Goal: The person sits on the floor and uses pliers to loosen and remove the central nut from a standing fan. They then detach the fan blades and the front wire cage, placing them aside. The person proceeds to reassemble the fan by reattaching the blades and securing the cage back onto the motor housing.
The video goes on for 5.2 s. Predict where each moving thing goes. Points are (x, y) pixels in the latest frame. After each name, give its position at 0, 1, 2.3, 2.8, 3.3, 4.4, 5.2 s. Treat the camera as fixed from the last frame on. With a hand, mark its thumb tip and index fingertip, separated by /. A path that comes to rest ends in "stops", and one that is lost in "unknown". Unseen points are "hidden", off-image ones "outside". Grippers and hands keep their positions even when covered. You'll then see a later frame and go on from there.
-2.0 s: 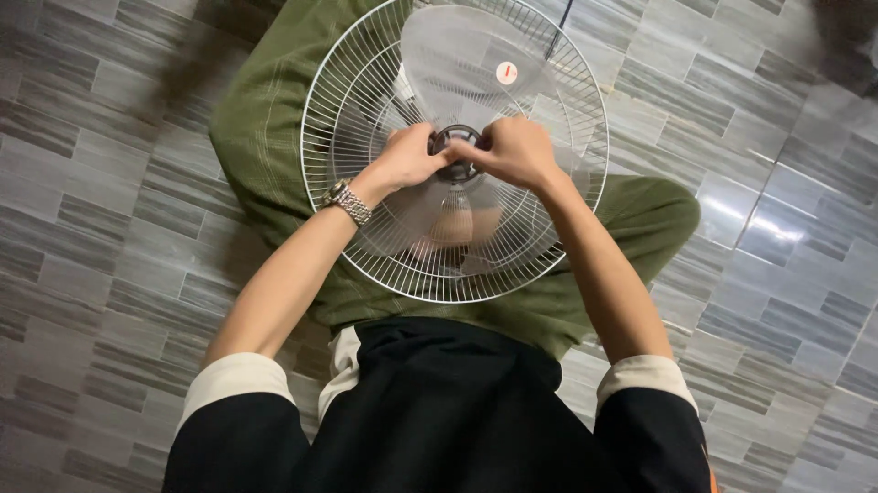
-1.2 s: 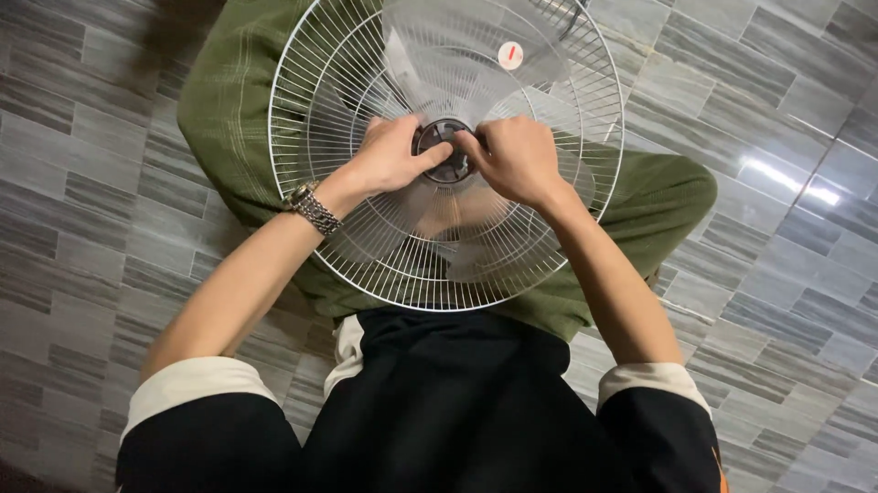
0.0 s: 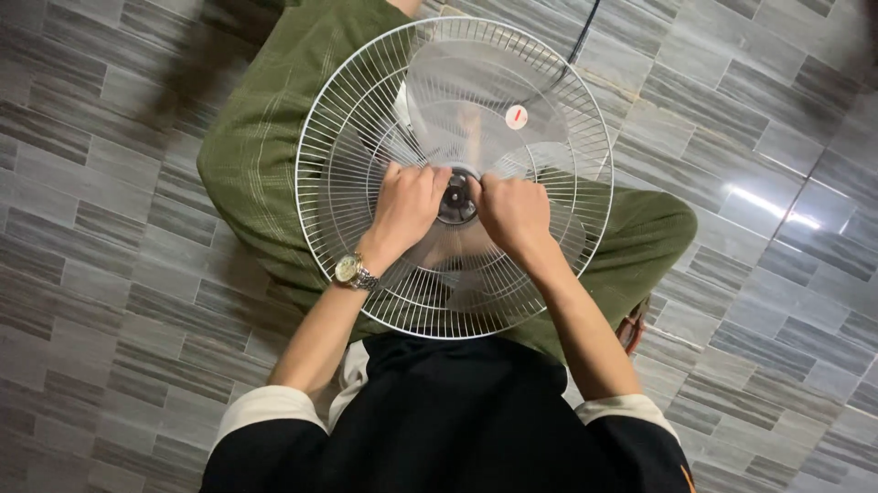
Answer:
white standing fan with wire cage: (409, 131) (410, 132) (280, 324) (226, 399) (226, 399) (386, 103) (372, 129)
translucent fan blades with dark hub: (457, 196) (457, 195) (477, 162) (447, 140) (447, 140) (476, 183) (456, 219)
left hand: (452, 173)/(434, 190) (455, 174)/(433, 191) (127, 171)/(164, 182) (161, 175)/(194, 185) (434, 324)/(435, 285) (334, 211)/(330, 210) (451, 230)/(480, 199)
right hand: (472, 185)/(493, 198) (474, 184)/(494, 196) (503, 86)/(537, 92) unknown

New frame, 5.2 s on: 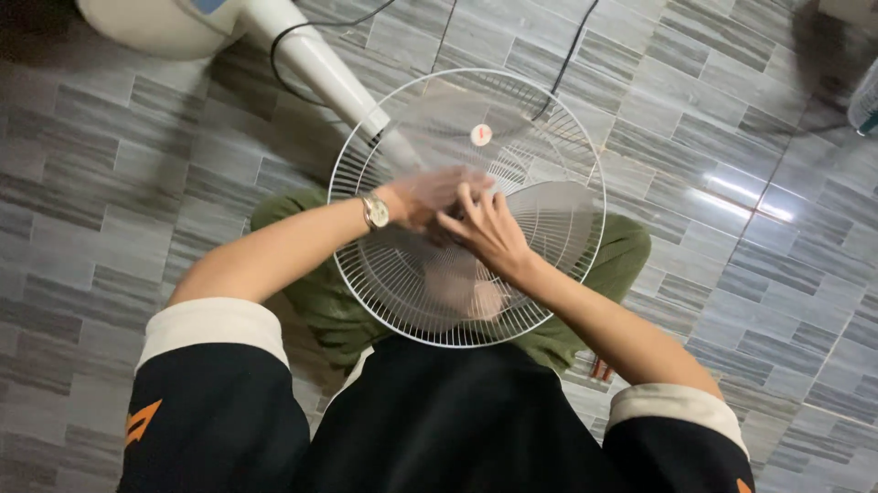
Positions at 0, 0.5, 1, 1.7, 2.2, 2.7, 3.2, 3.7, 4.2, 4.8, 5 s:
white standing fan with wire cage: (390, 145) (382, 144) (385, 146) (380, 150) (386, 147) (382, 152) (390, 158) (386, 152) (389, 148) (412, 155) (413, 144)
translucent fan blades with dark hub: (461, 216) (453, 223) (454, 225) (451, 230) (459, 222) (457, 227) (460, 238) (457, 240) (457, 241) (471, 228) (470, 217)
left hand: (456, 228)/(480, 200) (456, 212)/(481, 208) (459, 223)/(487, 213) (459, 224)/(480, 217) (460, 206)/(485, 202) (450, 206)/(482, 197) (456, 207)/(486, 204) (456, 208)/(485, 210) (460, 211)/(487, 211) (447, 229)/(474, 198) (439, 222)/(449, 207)
right hand: (468, 222)/(437, 210) (454, 230)/(429, 229) (455, 231)/(432, 234) (454, 234)/(431, 237) (464, 234)/(431, 222) (470, 229)/(431, 223) (466, 232)/(430, 234) (469, 244)/(438, 249) (468, 242)/(436, 243) (631, 281)/(630, 295) (654, 371)/(676, 379)

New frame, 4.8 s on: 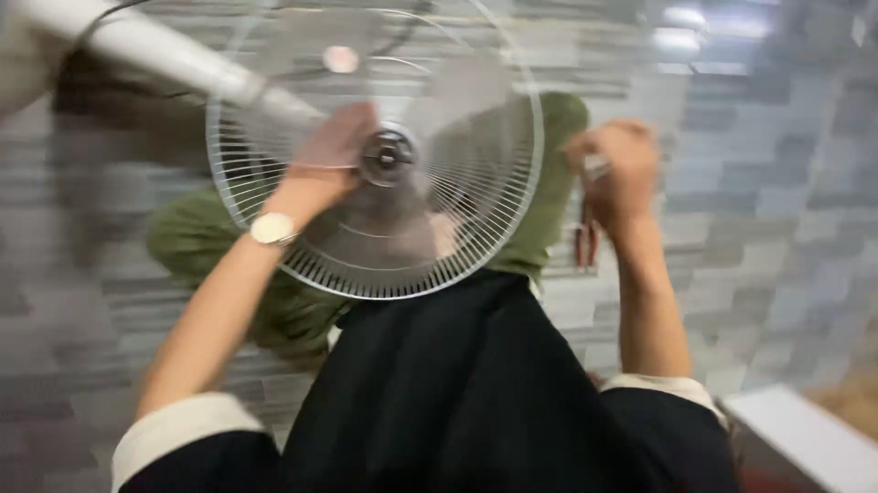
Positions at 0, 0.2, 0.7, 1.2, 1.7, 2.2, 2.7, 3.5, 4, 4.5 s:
white standing fan with wire cage: (274, 104) (263, 93) (260, 87) (229, 95) stops
translucent fan blades with dark hub: (387, 156) (377, 147) (378, 135) (354, 134) stops
red-handled pliers: (586, 236) (586, 236) (597, 208) (483, 165) (345, 128) (328, 120) (332, 116) (334, 121) (335, 122) (328, 112)
left hand: (362, 169)/(372, 121) (345, 171)/(349, 147) (364, 180)/(346, 161) (452, 158)/(465, 136) (300, 113)/(336, 137) (308, 112)/(309, 159) (316, 110)/(316, 156) (309, 106)/(321, 155) (312, 106)/(329, 158) (312, 108)/(344, 104)
right hand: (571, 144)/(574, 162) (627, 209)/(650, 208) (593, 217)/(599, 213) (476, 171)/(480, 169) (355, 80)/(357, 110) (363, 99)/(401, 134) (366, 94)/(403, 134) (365, 100)/(395, 140) (350, 108)/(380, 152) (343, 72)/(325, 61)

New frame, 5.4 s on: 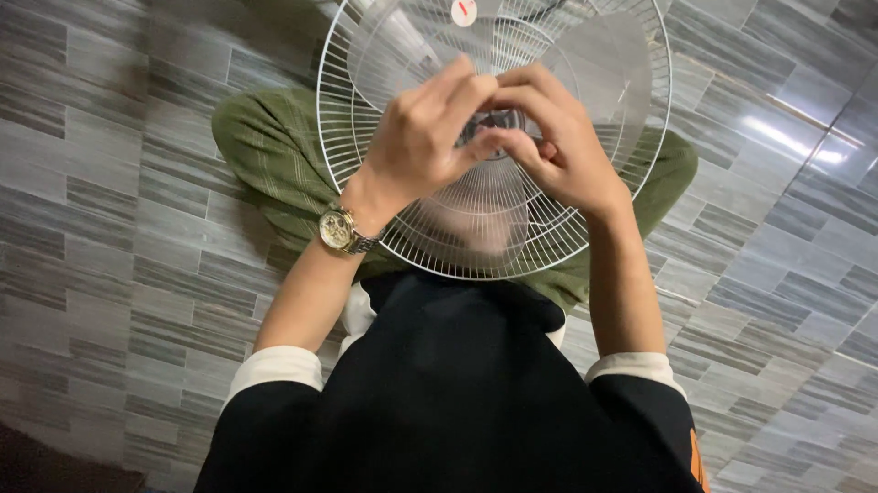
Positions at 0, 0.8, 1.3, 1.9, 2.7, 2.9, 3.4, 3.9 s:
red-handled pliers: (521, 140) (516, 124) (486, 161) (477, 182) (479, 174) (484, 176) stops
left hand: (517, 137)/(500, 87) (511, 118)/(496, 109) (475, 221)/(470, 202) (450, 236)/(445, 227) (442, 233)/(436, 231) (423, 213)/(418, 212) (373, 2)/outside (383, 4)/outside
right hand: (499, 132)/(488, 110) (567, 93)/(549, 138) (511, 200)/(514, 186) (498, 198)/(475, 227) (479, 191)/(446, 183) (482, 189)/(448, 195) (474, 194)/(464, 206) (472, 196)/(463, 207)

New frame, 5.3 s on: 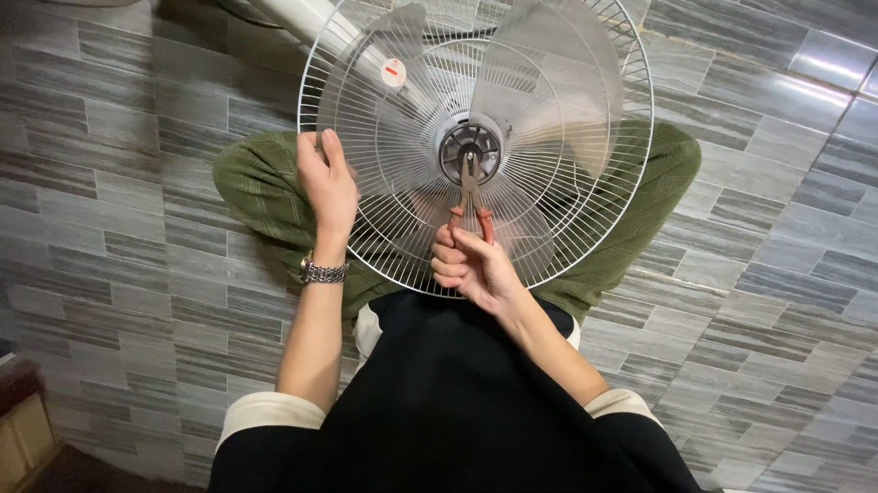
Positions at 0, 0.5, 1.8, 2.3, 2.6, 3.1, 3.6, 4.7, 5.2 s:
white standing fan with wire cage: (373, 71) (375, 71) (381, 22) stops
translucent fan blades with dark hub: (471, 152) (471, 152) (499, 131) (502, 131) (505, 129) (507, 130) (493, 121) (504, 111) (502, 111)
red-handled pliers: (471, 204) (470, 201) (719, 256) (652, 271) (654, 287) (669, 285) (691, 281) stops
left hand: (323, 131)/(335, 144) (326, 142)/(337, 156) (474, 150)/(473, 126) (488, 136)/(503, 124) (502, 133)/(503, 127) (504, 129)/(500, 127) (486, 120)/(488, 129) (510, 150)/(533, 103) (499, 147)/(530, 140)
right hand: (455, 227)/(451, 237) (453, 228)/(455, 239) (673, 264)/(675, 251) (631, 277)/(657, 275) (682, 251)/(692, 247) (678, 118)/(716, 101) (659, 88)/(675, 82) (670, 80)/(681, 75) (668, 78)/(679, 73)

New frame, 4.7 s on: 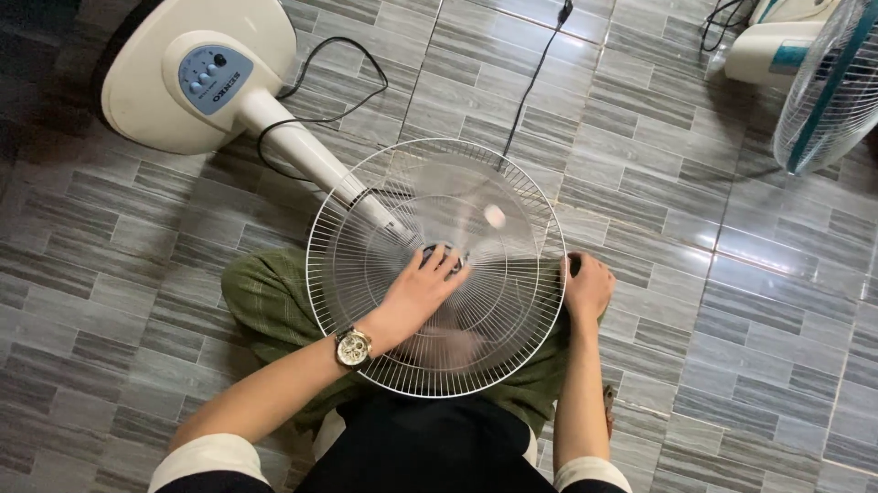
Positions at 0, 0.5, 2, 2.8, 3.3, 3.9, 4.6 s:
translucent fan blades with dark hub: (440, 264) (438, 262) (443, 273) (441, 274) (439, 276) (436, 279) (446, 282)
left hand: (448, 293)/(459, 258) (438, 288)/(459, 282) (447, 287)/(459, 287) (446, 294)/(438, 252) (435, 279)/(435, 252) (419, 270)/(423, 260) (423, 269)/(405, 275)
right hand: (563, 259)/(571, 257) (561, 258)/(569, 255) (565, 266)/(572, 264) (567, 268)/(573, 265) (566, 268)/(573, 266) (566, 268)/(573, 265) (520, 282)/(534, 290)

